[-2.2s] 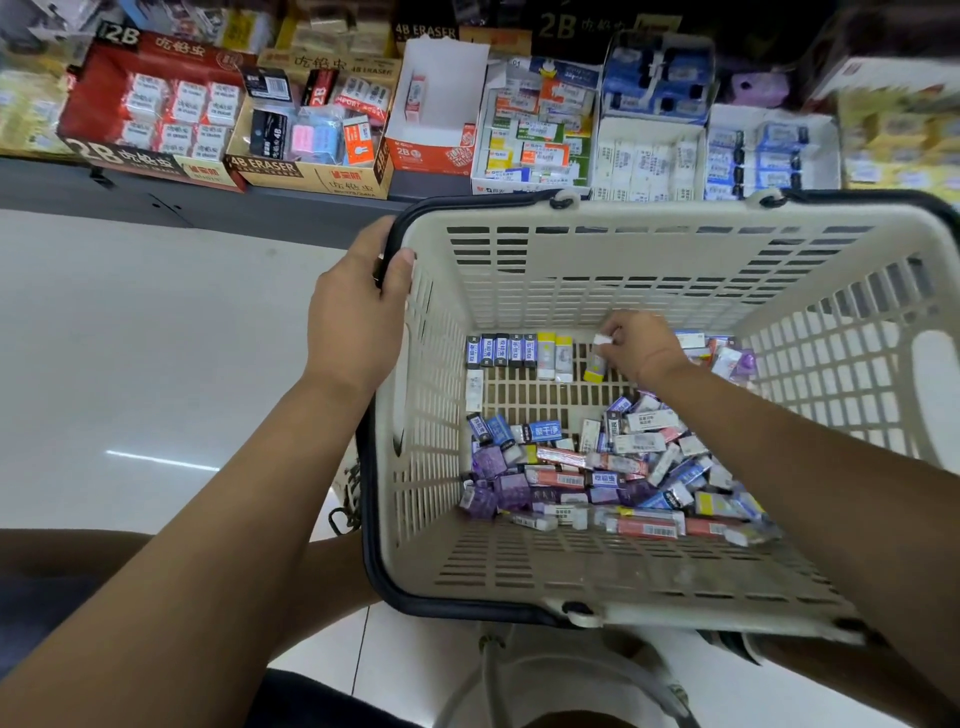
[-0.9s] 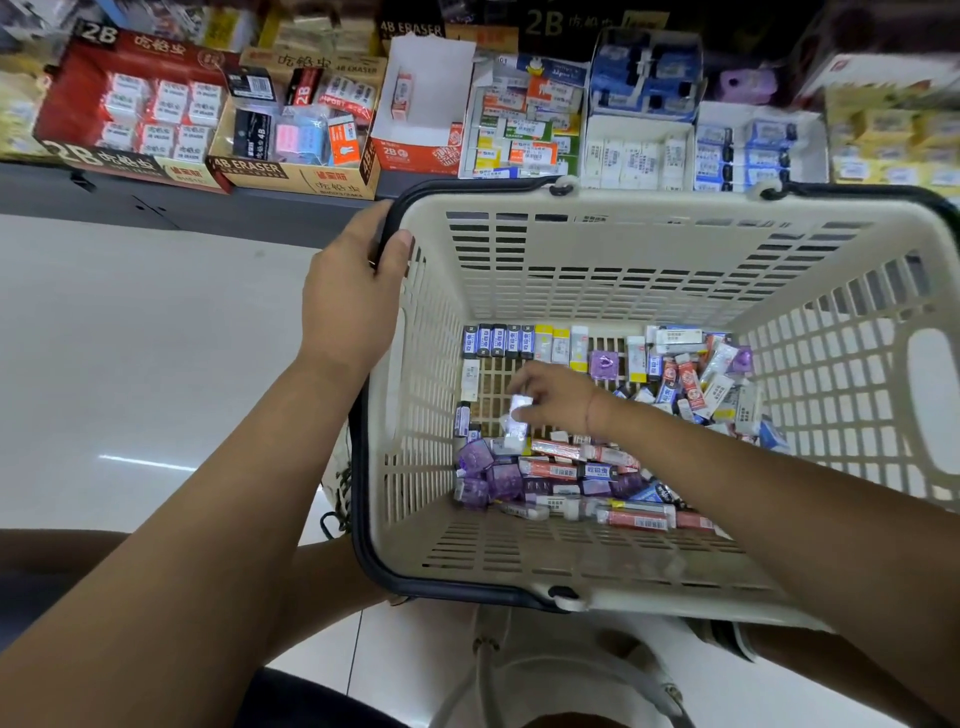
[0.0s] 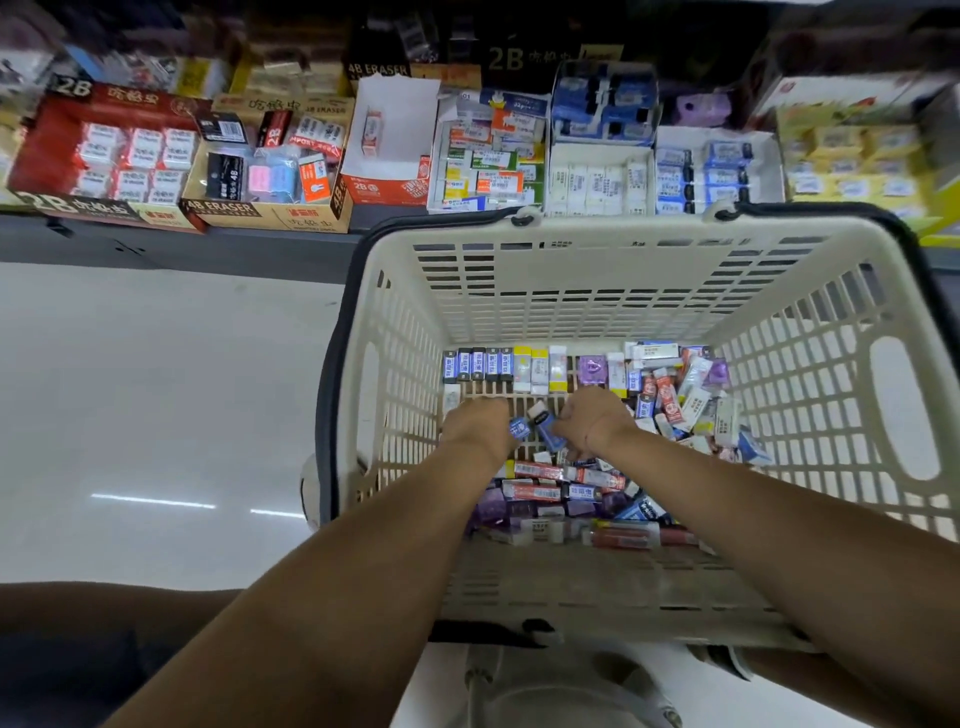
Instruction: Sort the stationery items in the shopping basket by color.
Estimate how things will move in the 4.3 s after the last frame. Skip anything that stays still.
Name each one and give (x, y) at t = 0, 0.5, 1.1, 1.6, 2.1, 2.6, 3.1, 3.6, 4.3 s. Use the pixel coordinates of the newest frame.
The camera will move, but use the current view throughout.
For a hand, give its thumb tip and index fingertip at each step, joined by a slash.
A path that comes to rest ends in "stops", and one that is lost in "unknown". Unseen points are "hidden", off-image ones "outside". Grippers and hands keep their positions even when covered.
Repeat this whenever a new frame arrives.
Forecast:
white eraser with yellow end: (617, 374) (617, 374) (617, 374) (617, 374) (617, 374) (617, 374) (617, 374) (616, 369) (575, 369)
purple pencil sharpener: (593, 369) (593, 369) (593, 369) (593, 369) (594, 380) (693, 504) (630, 446) stops
red and white eraser: (537, 470) (537, 470) (537, 470) (539, 467) (555, 407) (558, 392) (597, 361) (620, 369) (620, 369)
blue eraser with black band: (519, 429) (519, 411) (539, 417) stops
left hand: (517, 437)/(500, 422) (521, 412)/(507, 409) (528, 477)/(521, 460) (533, 465)/(522, 456) (539, 403)/(536, 402) (538, 392)/(537, 393) (586, 375)/(582, 378) (556, 364)/(571, 381) (552, 359)/(549, 363)
right hand: (552, 424)/(572, 442) (542, 420)/(571, 433) (562, 457)/(552, 433) (564, 457)/(561, 446) (593, 393)/(585, 359) (728, 508)/(728, 491) (617, 387)/(617, 343) (602, 389)/(613, 335) (566, 391)/(570, 343)

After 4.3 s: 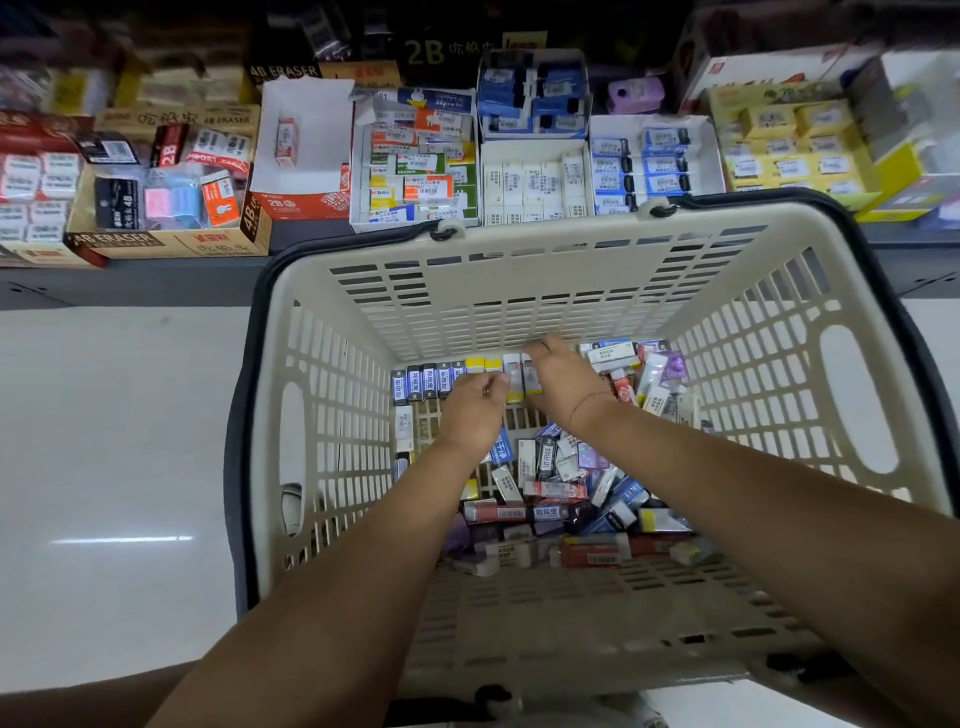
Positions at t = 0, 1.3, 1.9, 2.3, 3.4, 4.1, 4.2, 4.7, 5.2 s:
white eraser with yellow end: hidden hidden hidden (445, 413) (477, 400) (514, 371) (519, 366) (487, 381) (482, 372)
left hand: (504, 371)/(503, 373) (577, 388)/(581, 355) (507, 369)/(505, 371) (439, 406)/(441, 410) (476, 403)/(471, 397) (535, 376)/(526, 373) (530, 373)/(519, 371) (481, 380)/(472, 377) (482, 369)/(474, 369)
right hand: (524, 402)/(524, 350) (607, 376)/(634, 393) (585, 396)/(590, 361) (591, 374)/(591, 365) (569, 360)/(577, 358) (601, 368)/(602, 351) (615, 360)/(618, 328) (599, 351)/(637, 339) (602, 338)/(648, 349)

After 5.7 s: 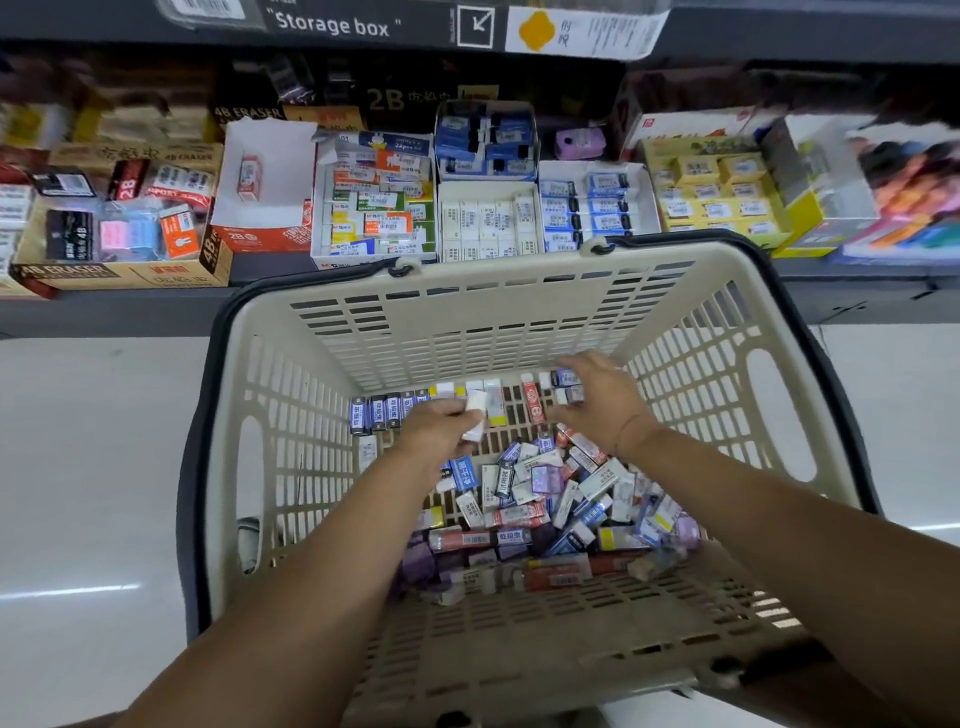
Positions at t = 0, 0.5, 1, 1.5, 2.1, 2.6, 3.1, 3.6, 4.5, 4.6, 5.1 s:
blue eraser with black band: hidden hidden (547, 385) (493, 412) (484, 448) (475, 445) stops
white eraser: (474, 416) (386, 462) (381, 443) stops
white eraser: (470, 510) (470, 510) (470, 510) (470, 510) (470, 510) (472, 511) (416, 464) (388, 454) hidden hidden hidden
white eraser: (489, 485) (489, 485) (489, 485) (489, 485) (489, 485) (491, 493) (445, 470) (401, 450) (401, 464) hidden hidden
left hand: (478, 415)/(465, 406) (385, 462)/(375, 459) (378, 452)/(376, 445) (451, 472)/(436, 445) (472, 496)/(453, 481) (476, 516)/(468, 494) (403, 451)/(404, 444) (358, 473)/(369, 436) (396, 460)/(385, 474) (388, 460)/(385, 471) (367, 477)/(378, 453)
right hand: (544, 409)/(554, 355) (564, 392)/(561, 364) (544, 386)/(553, 360) (486, 394)/(503, 395) (478, 434)/(492, 415) (494, 487)/(489, 468) (446, 451)/(450, 451) (409, 434)/(410, 431) (426, 468)/(404, 454) (417, 488)/(404, 484) (414, 487)/(396, 478)

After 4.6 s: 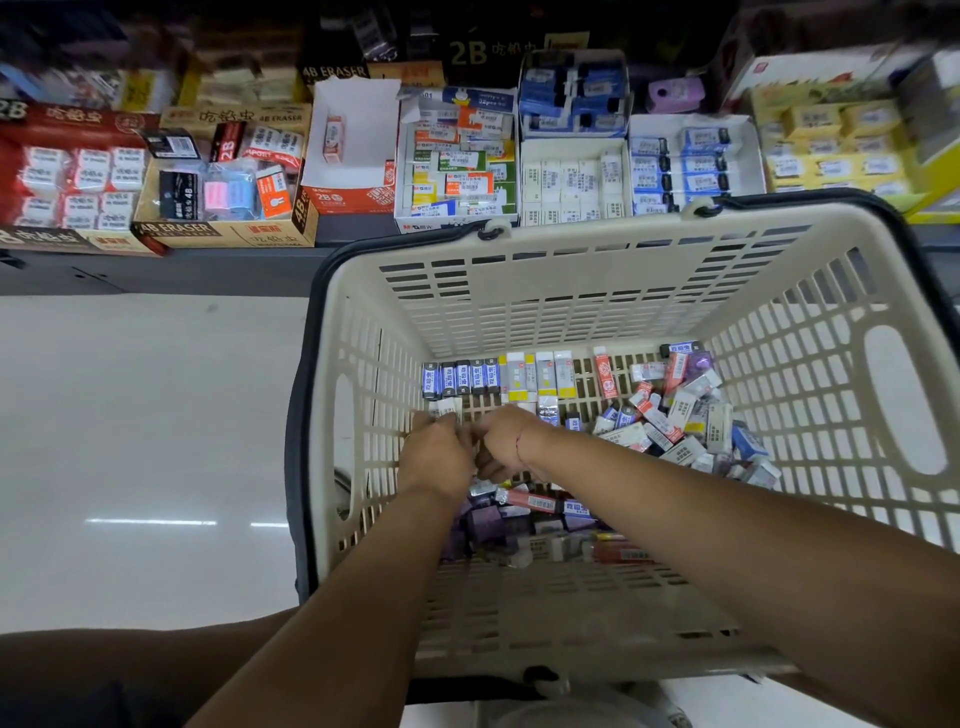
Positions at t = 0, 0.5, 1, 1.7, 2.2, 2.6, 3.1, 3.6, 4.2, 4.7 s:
blue eraser with black band: (547, 410) (547, 410) (547, 410) (549, 419) (550, 427) stops
small black and blue eraser: hidden hidden hidden hidden (565, 462) (565, 462) (565, 466) (491, 370) (448, 372) (448, 372)
left hand: (459, 421)/(455, 432) (439, 437)/(448, 415) (453, 421)/(454, 420) (474, 406)/(449, 420) (532, 437)/(511, 460) (558, 440)/(550, 416) (555, 446)/(543, 401) (493, 400)/(483, 402) (514, 417)/(520, 443) (573, 435)/(582, 442)
right hand: (485, 451)/(471, 446) (483, 450)/(464, 440) (488, 460)/(461, 448) (477, 417)/(466, 409) (555, 431)/(549, 420) (566, 463)/(567, 447) (566, 465)/(558, 447) (494, 379)/(502, 381) (550, 387)/(551, 390) (572, 441)/(577, 415)

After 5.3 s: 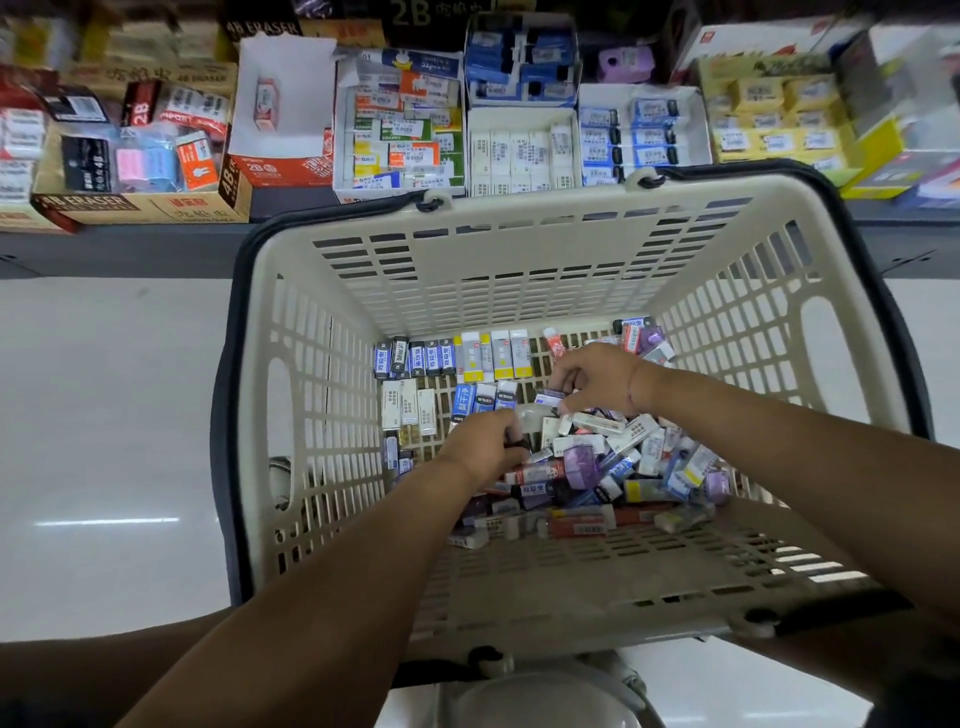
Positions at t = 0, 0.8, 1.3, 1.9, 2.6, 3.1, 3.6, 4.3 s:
small black and blue eraser: (549, 399) (434, 351) stops
white eraser: hidden hidden (547, 430) (490, 407) (423, 379) (402, 389) (383, 397) (384, 400)
white eraser: hidden hidden (565, 414) (574, 416) (575, 396) (417, 411) (432, 402) (422, 414)
left hand: (526, 451)/(516, 442) (413, 355)/(419, 364) (425, 363)/(435, 371) (568, 436)/(556, 425) (435, 394)/(447, 407) unknown
right hand: (559, 409)/(552, 392) (442, 346)/(450, 366) (535, 393)/(531, 386) (595, 433)/(561, 402) (576, 403)/(590, 395) (402, 404)/(437, 423) (430, 386)/(447, 391) (557, 428)/(544, 405)

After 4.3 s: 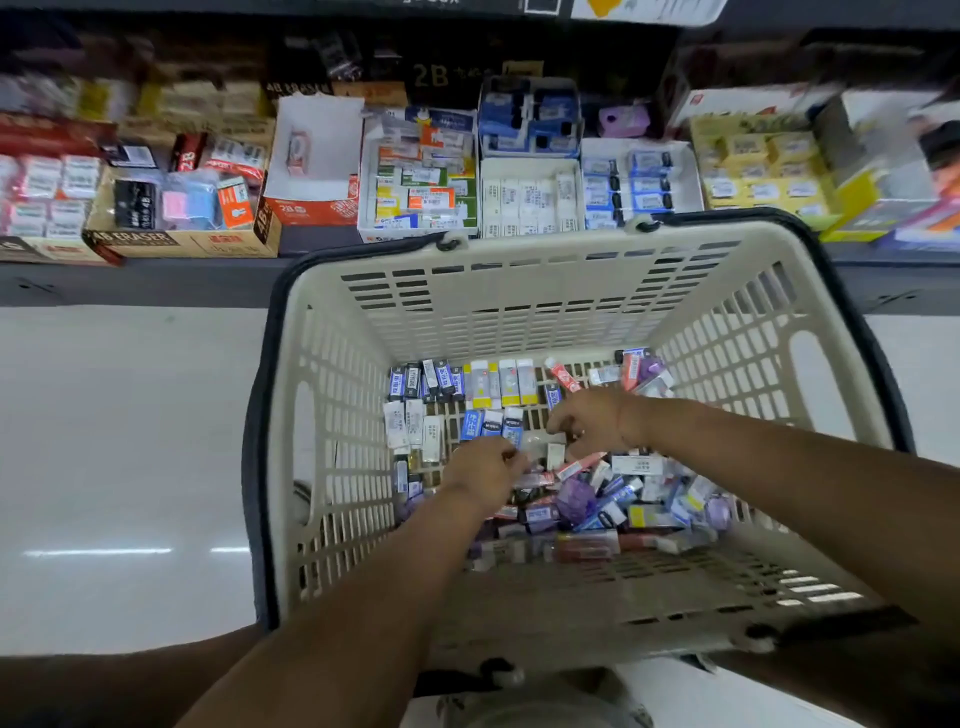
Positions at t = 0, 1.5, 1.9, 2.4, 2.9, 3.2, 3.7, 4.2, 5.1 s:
red and white eraser: (579, 464) (578, 370) (590, 371) stops
red and white eraser: hidden hidden (592, 430) (591, 417) (551, 374) (560, 377) stops
small black and blue eraser: hidden hidden hidden hidden (596, 423) (596, 423) (559, 409) (520, 394) (440, 378)
left hand: (527, 449)/(514, 476) (572, 380)/(560, 381) (575, 375)/(570, 372) (596, 438)/(581, 434) (552, 374)/(550, 368) (557, 379)/(554, 369) (554, 424)/(559, 363) (527, 409)/(516, 361) (443, 404)/(424, 363)
right hand: (563, 454)/(551, 431) (585, 381)/(587, 372) (606, 415)/(598, 393) (605, 423)/(606, 405) (641, 370)/(651, 355) (595, 384)/(604, 382) (595, 382)/(598, 373) (594, 370)/(596, 358) (462, 369)/(468, 378)

